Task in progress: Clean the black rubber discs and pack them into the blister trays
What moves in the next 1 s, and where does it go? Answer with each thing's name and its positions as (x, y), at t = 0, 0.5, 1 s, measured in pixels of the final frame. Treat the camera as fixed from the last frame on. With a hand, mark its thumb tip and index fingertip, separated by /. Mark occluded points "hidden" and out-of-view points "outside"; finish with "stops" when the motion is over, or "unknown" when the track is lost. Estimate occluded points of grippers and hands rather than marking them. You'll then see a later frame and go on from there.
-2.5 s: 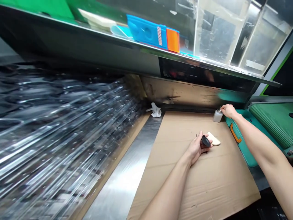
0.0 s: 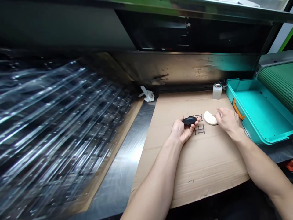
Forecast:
black rubber disc: (190, 120) (190, 118) (195, 116)
cream half-round sponge pad: (210, 119) (211, 112) (197, 118)
left hand: (184, 116)/(195, 116) (184, 113)/(193, 112) (191, 114)/(200, 112)
right hand: (219, 114)/(218, 111) (208, 117)/(207, 112) (198, 124)/(194, 118)

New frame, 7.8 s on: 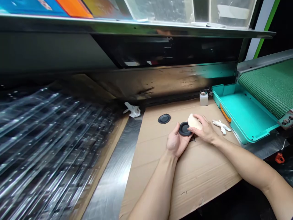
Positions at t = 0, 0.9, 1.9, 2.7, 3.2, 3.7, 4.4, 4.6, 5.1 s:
black rubber disc: (185, 129) hidden (179, 126) (193, 137) (193, 137) (182, 132) (192, 135) (192, 136) (171, 143)
cream half-round sponge pad: (194, 122) (188, 128) (198, 132) stops
white cloth glove rag: (222, 126) (222, 126) (218, 134) (192, 127) (193, 127) (194, 128) (196, 130) (196, 130) (206, 121)
left hand: (179, 123)/(187, 121) (184, 123)/(193, 121) (172, 122)/(181, 119) (189, 124)/(195, 138) (191, 124)/(197, 140) (178, 126)/(191, 129) (186, 123)/(195, 133) (187, 122)/(195, 134) (176, 132)/(175, 142)
right hand: (189, 129)/(192, 116) (190, 129)/(191, 121) (215, 121)/(214, 122) (195, 132)/(194, 133) (196, 132)/(195, 133) (200, 122)/(197, 122) (192, 130)/(191, 130) (193, 130)/(192, 130) (205, 120)/(204, 120)

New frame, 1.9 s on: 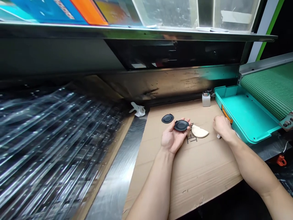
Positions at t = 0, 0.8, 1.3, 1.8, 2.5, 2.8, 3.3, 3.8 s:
black rubber disc: (181, 126) (194, 137) (195, 137) (183, 132) (194, 136) (194, 136) (173, 142) (167, 154)
white cloth glove rag: (219, 135) (194, 127) (195, 127) (196, 128) (198, 130) (197, 131) (208, 122) (208, 120)
left hand: (175, 121)/(183, 119) (191, 124)/(196, 138) (193, 124)/(199, 140) (180, 126)/(193, 129) (188, 123)/(197, 133) (189, 122)/(196, 134) (178, 131)/(177, 142) (171, 148)/(160, 144)
right hand: (216, 121)/(215, 123) (196, 132)/(196, 133) (198, 132)/(197, 133) (201, 122)/(199, 123) (194, 130)/(193, 130) (195, 130)/(194, 130) (207, 121)/(206, 121) (209, 120)/(208, 120)

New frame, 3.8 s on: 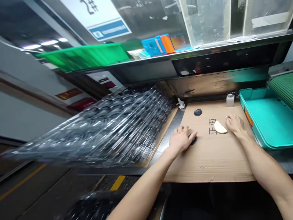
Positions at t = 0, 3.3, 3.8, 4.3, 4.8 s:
cream half-round sponge pad: (220, 128) hidden hidden (220, 116) (219, 123)
white cloth glove rag: (228, 119) hidden hidden (237, 121) (237, 121)

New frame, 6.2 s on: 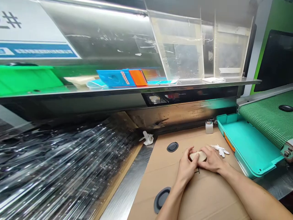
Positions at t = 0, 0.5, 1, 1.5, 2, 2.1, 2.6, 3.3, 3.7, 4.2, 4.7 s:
cream half-round sponge pad: (198, 156) (198, 152) (198, 150) (198, 151) (203, 152) (203, 153) (203, 154) (201, 154) (202, 154) (201, 155) (201, 157)
left hand: (198, 153)/(195, 146) (199, 153)/(196, 148) (198, 152)/(195, 147) (199, 151)/(195, 147) (201, 154)/(201, 150) (202, 153)/(201, 150) (201, 153)/(201, 151) stops
right hand: (198, 160)/(199, 153) (200, 156)/(200, 150) (200, 152)/(200, 149) (201, 151)/(200, 149) (200, 151)/(200, 150) stops

